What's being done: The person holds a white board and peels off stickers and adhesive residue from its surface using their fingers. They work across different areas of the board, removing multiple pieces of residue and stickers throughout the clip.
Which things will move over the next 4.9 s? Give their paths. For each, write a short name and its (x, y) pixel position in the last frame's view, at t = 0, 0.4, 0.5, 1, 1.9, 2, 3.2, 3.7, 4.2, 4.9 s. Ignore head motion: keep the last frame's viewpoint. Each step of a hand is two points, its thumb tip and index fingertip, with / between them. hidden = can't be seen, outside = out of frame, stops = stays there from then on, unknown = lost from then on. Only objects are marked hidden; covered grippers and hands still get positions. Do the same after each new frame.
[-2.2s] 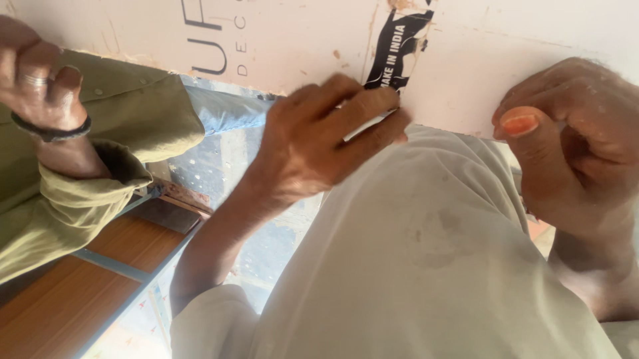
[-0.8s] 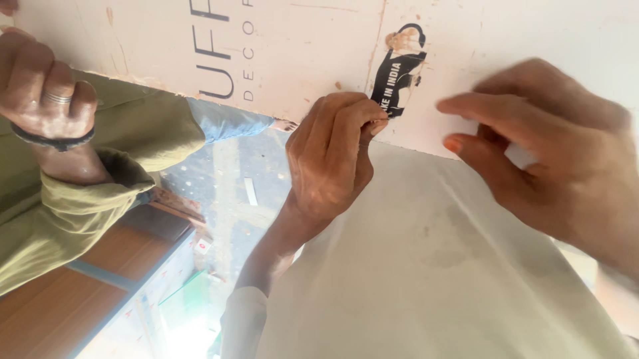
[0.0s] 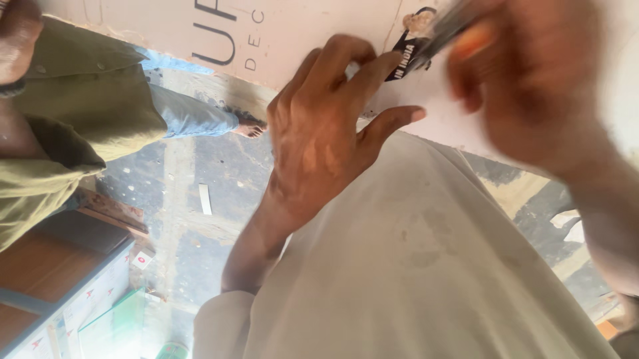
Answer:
black "Make in India" sticker: (417, 54) (486, 19) (475, 39) (453, 74) hidden hidden hidden hidden hidden hidden
left hand: (415, 113)/(402, 46) (410, 58)/(403, 58) (408, 52)/(403, 55) (395, 45)/(393, 56) (420, 46)/(394, 36) (411, 40)/(390, 49) (184, 127)/(199, 122) (220, 88)/(220, 85) (293, 123)/(291, 101) (335, 80)/(337, 85)
right hand: (408, 66)/(415, 58) (511, 41)/(515, 32) (510, 46)/(513, 37) (471, 66)/(489, 43) (430, 36)/(434, 36) (447, 36)/(450, 33) (307, 20)/(358, 14) (370, 45)/(391, 35) (457, 90)/(464, 92) (436, 102)/(441, 95)

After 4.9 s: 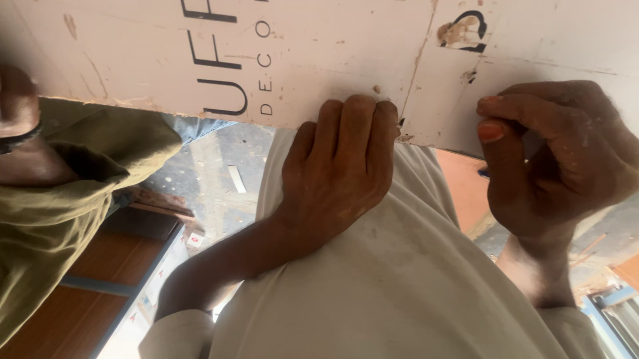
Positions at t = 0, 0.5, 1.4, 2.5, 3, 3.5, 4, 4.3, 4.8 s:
left hand: (365, 112)/(368, 118) (373, 109)/(376, 111) (367, 101)/(363, 110) (375, 101)/(351, 104) (365, 99)/(349, 104) (387, 106)/(372, 86) (420, 21)/outside outside outside
right hand: (487, 118)/(493, 107) (412, 156)/(417, 154) (425, 132)/(446, 112) (419, 113)/(438, 119) (407, 105)/(415, 114) (636, 65)/outside (610, 101)/(605, 85) (604, 99)/(598, 86) (585, 101)/(575, 91)

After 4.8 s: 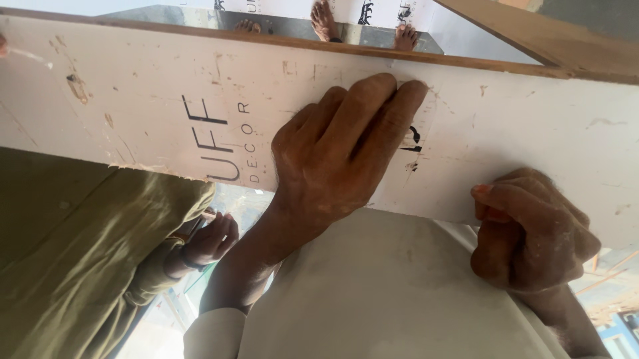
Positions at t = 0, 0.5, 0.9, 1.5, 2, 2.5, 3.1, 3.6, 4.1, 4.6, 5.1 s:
left hand: (387, 105)/(406, 82) (388, 108)/(410, 82) (398, 95)/(432, 77) (407, 107)/(442, 81) (421, 107)/(424, 74) (419, 107)/(412, 88) (417, 102)/(406, 84) (417, 102)/(409, 86) (418, 91)/(433, 70) (427, 67)/(422, 62) (422, 89)/(415, 74)
right hand: (515, 192)/(498, 190) (509, 191)/(491, 182) (507, 193)/(492, 183) (496, 146)/(530, 142) (509, 111)/(519, 92) (525, 112)/(577, 58) (518, 83)/(561, 64) (559, 97)/(543, 121) (605, 178)/outside (577, 177)/(616, 169) (436, 88)/(487, 63)

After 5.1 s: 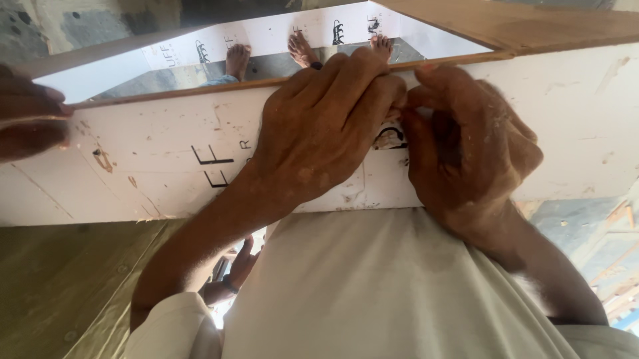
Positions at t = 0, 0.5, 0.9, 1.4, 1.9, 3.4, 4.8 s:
left hand: (397, 94)/(386, 83) (382, 112)/(384, 95) (386, 109)/(380, 109) (395, 116)/(377, 90) (401, 120)/(408, 109) (373, 97)/(371, 107) (372, 119)/(368, 122)
right hand: (409, 90)/(442, 62) (426, 110)/(491, 85) (455, 117)/(487, 110) (423, 120)/(451, 77) (440, 119)/(477, 95) (415, 137)/(443, 137) (414, 147)/(425, 148)

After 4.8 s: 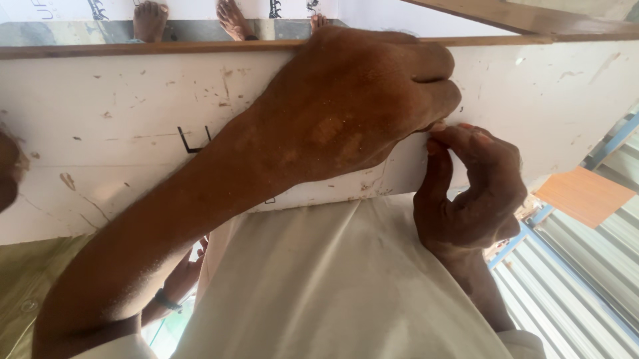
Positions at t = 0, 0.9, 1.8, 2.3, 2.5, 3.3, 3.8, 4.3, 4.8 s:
crumpled strip of clear tape: hidden hidden hidden hidden hidden hidden (350, 88) (328, 101) (314, 108)
left hand: (419, 104)/(419, 107) (416, 103)/(417, 107) (421, 118)/(437, 87) (389, 112)/(386, 121) (406, 109)/(396, 103) (443, 130)/(407, 112) (379, 86)/(360, 103) (357, 106)/(342, 101) (341, 123)/(332, 109)
right hand: (440, 135)/(478, 137) (453, 134)/(494, 145) (440, 117)/(506, 131) (523, 89)/(591, 93) (498, 92)/(546, 81) (422, 92)/(487, 72) (444, 57)/(484, 33) (413, 71)/(425, 96) (453, 76)/(444, 74)

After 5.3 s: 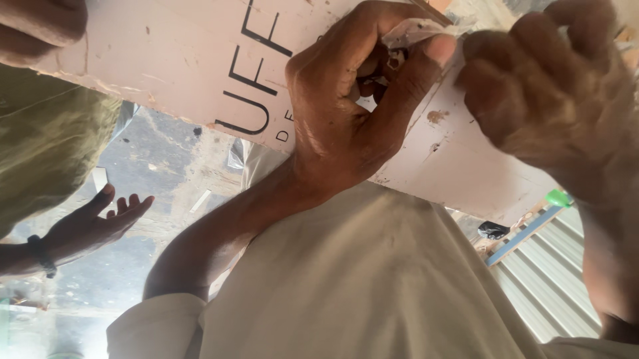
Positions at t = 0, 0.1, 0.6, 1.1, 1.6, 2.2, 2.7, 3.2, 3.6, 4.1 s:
crumpled strip of clear tape: (417, 30) (420, 29) (497, 61) outside outside outside outside outside outside hidden
left hand: (442, 48)/(425, 47) (443, 53)/(427, 49) (459, 101)/(484, 49) outside outside outside outside outside outside (418, 76)/(426, 51)
right hand: (478, 59)/(479, 69) (487, 48)/(493, 57) (502, 73)/(508, 71) (468, 101)/(509, 101) (455, 101)/(491, 100) (455, 106)/(494, 101) (452, 95)/(506, 97) (450, 90)/(475, 96) (452, 78)/(446, 90) (429, 108)/(436, 103)

